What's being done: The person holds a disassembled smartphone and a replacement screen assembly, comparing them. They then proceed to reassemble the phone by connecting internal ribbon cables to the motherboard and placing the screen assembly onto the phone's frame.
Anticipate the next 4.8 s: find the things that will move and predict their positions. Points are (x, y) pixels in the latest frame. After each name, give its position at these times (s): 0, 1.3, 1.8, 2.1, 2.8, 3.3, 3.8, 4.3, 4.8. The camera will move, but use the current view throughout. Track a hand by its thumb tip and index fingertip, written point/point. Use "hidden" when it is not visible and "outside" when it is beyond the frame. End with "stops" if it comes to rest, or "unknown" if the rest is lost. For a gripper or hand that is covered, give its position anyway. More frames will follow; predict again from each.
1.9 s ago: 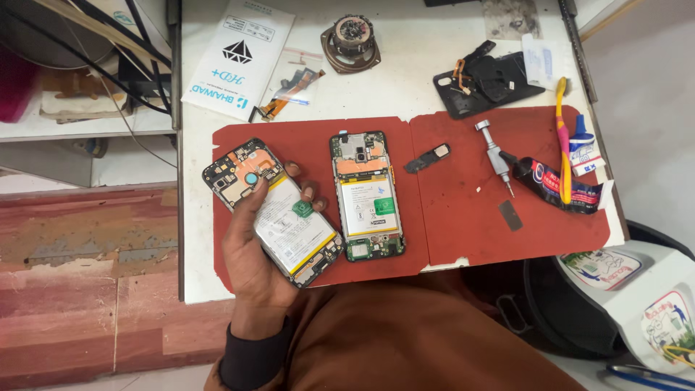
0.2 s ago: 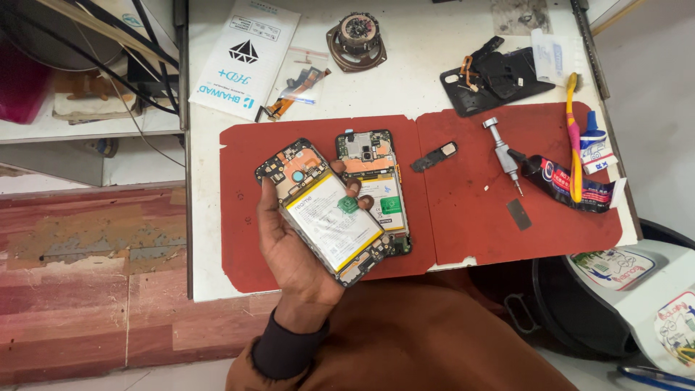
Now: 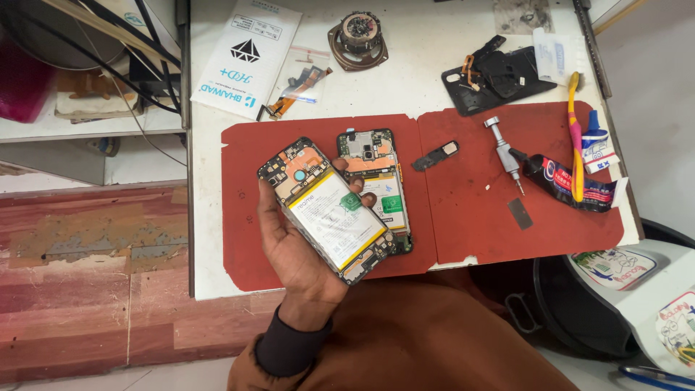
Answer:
opened Realme phone with round blue spot: (325, 211) (326, 213) (324, 212) (319, 212) (305, 226) hidden hidden hidden hidden
black phone back housing with teal rim: hidden hidden hidden hidden (266, 186) (294, 200) stops
left hand: (259, 186)/(316, 158) (258, 185)/(319, 162) (257, 185)/(321, 162) (252, 184)/(322, 159) (241, 189)/(299, 150) (244, 190)/(303, 152) (244, 190)/(299, 139) (241, 197)/(296, 143) (245, 197)/(301, 141)

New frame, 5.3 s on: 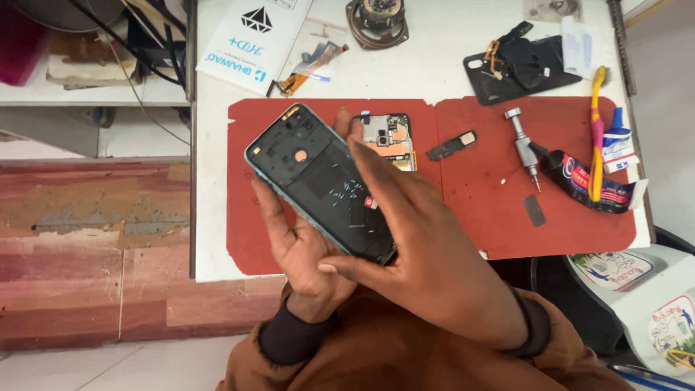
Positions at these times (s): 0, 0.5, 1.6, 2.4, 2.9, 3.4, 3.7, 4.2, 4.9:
black phone back housing with teal rim: (324, 182) (357, 184) (489, 20) (449, 37) (474, 80) stops
opened phone frame with green bottom board: (387, 150) (387, 150) (387, 150) (387, 150) (387, 150) (387, 150) (387, 150) (387, 150) (398, 183)
left hand: (251, 184)/(313, 121) (262, 182)/(300, 120) (284, 174)/(311, 127) (311, 173)/(335, 145) (399, 229)/(382, 178) (416, 255)/(404, 183) (411, 253)/(404, 184) (409, 249)/(405, 189) (414, 255)/(410, 198)
right hand: (328, 266)/(359, 141) (370, 258)/(383, 132) (475, 67)/(506, 10) (429, 80)/(470, 7) (444, 178)/(446, 155) (445, 199)/(427, 195) (444, 200)/(424, 195) (425, 149)/(433, 126) (409, 139)/(428, 122)

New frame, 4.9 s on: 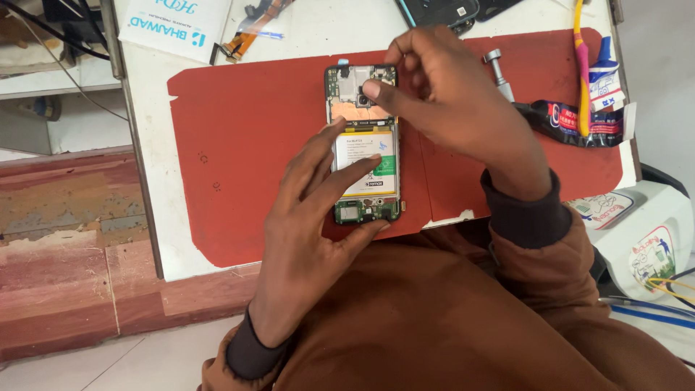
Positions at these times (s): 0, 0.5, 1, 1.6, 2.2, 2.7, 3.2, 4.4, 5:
opened phone frame with green bottom board: (364, 146) (378, 146) (365, 145) (367, 130) (357, 138) (431, 137) (387, 146) (406, 145) (447, 138)
replacement screen assembly with printed film: hidden hidden hidden hidden (308, 124) (326, 150) (333, 146) (346, 142) (380, 139)
left hand: (387, 225)/(376, 163) (380, 198)/(308, 105) (367, 148)/(412, 136) (339, 194)/(327, 133) (331, 197)/(297, 150) (268, 166)/(332, 121) (284, 168)/(345, 132) (373, 191)/(310, 141) (387, 186)/(345, 160)
right hand: (372, 92)/(395, 68) (404, 107)/(394, 40) (406, 87)/(417, 12) (329, 142)/outside (331, 142)/(345, 47) (429, 84)/(408, 48) (363, 128)/(346, 53) (400, 115)/(369, 63) (473, 75)/(469, 87)

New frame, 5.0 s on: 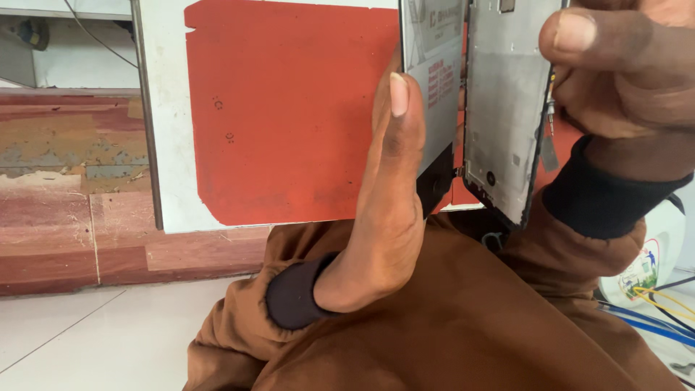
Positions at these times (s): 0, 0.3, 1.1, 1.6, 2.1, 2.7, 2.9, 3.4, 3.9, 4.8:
opened phone frame with green bottom board: (505, 103) (492, 104) (424, 99) (394, 87) (348, 58) (331, 73) (327, 82) (327, 90) (332, 104) (323, 104)
replacement screen assembly with printed film: (434, 92) (429, 93) (394, 52) hidden hidden hidden hidden hidden hidden hidden
left hand: (426, 150)/(393, 111) (415, 150)/(388, 102) (388, 133)/(374, 78) (335, 104)/(391, 69) (338, 53)/outside (337, 61)/(386, 15) (342, 71)/(386, 17) (360, 90)/outside (367, 116)/(371, 19) (360, 117)/(345, 8)
right hand: (552, 30)/(540, 46) (531, 41)/(503, 16) (408, 72)/outside (359, 82)/outside (488, 92)/(462, 91) (431, 151)/(415, 135) (425, 155)/(412, 137) (420, 156)/(410, 135) (416, 156)/(408, 136) (421, 158)/(416, 134)

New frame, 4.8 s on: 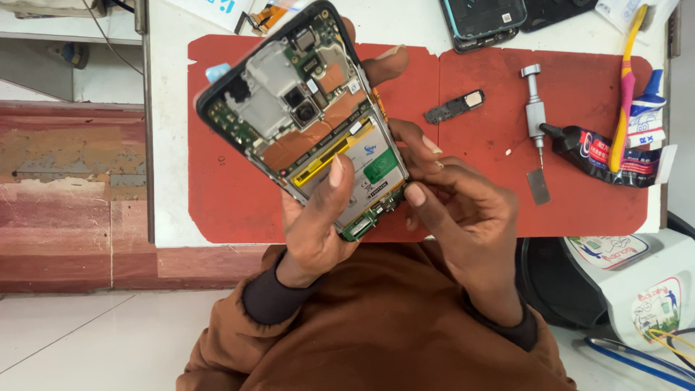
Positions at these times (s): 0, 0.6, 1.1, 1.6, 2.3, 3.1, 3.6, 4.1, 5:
opened phone frame with green bottom board: (317, 141) (326, 158) (298, 151) hidden hidden (278, 161) (282, 169) (281, 161) hidden
replacement screen assembly with printed film: hidden hidden hidden (449, 294) (440, 291) hidden hidden hidden (313, 152)
left hand: (339, 161)/(337, 61) (348, 189)/(365, 85) (337, 173)/(374, 93) (459, 306)/(501, 314) (467, 312)/(496, 322) (279, 169)/(278, 109) (303, 176)/(308, 116) (296, 168)/(296, 105) (257, 132)/(343, 95)
right hand: (414, 192)/(411, 168) (411, 191)/(405, 174) (421, 201)/(413, 174) (425, 214)/(433, 169) (436, 206)/(447, 193) (425, 178)/(425, 158) (422, 172)/(418, 164) (419, 183)/(416, 163) (331, 309)/(349, 255)

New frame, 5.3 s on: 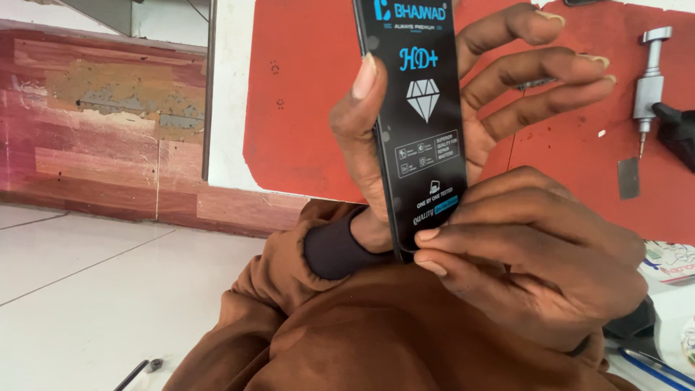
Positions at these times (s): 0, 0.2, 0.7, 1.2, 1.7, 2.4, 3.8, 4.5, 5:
opened phone frame with green bottom board: hidden hidden hidden (444, 79) (432, 92) (478, 103) (472, 116) (462, 119) (465, 115)
replacement screen assembly with printed film: (419, 109) (423, 105) (435, 103) hidden hidden hidden hidden hidden hidden
left hand: (369, 63)/(502, 43) (367, 62)/(511, 49) (394, 59)/(463, 9) (434, 43)/outside (469, 101)/outside (488, 132)/(482, 21) (494, 143)/(478, 44) (480, 139)/(458, 39) (479, 132)/(463, 38)
right hand: (417, 251)/(439, 225) (421, 239)/(445, 220) (432, 270)/(467, 192) (479, 174)/(472, 126) (478, 178)/(472, 140) (512, 116)/(532, 95) (526, 117)/(523, 107) (505, 127)/(552, 103) (510, 123)/(530, 95)

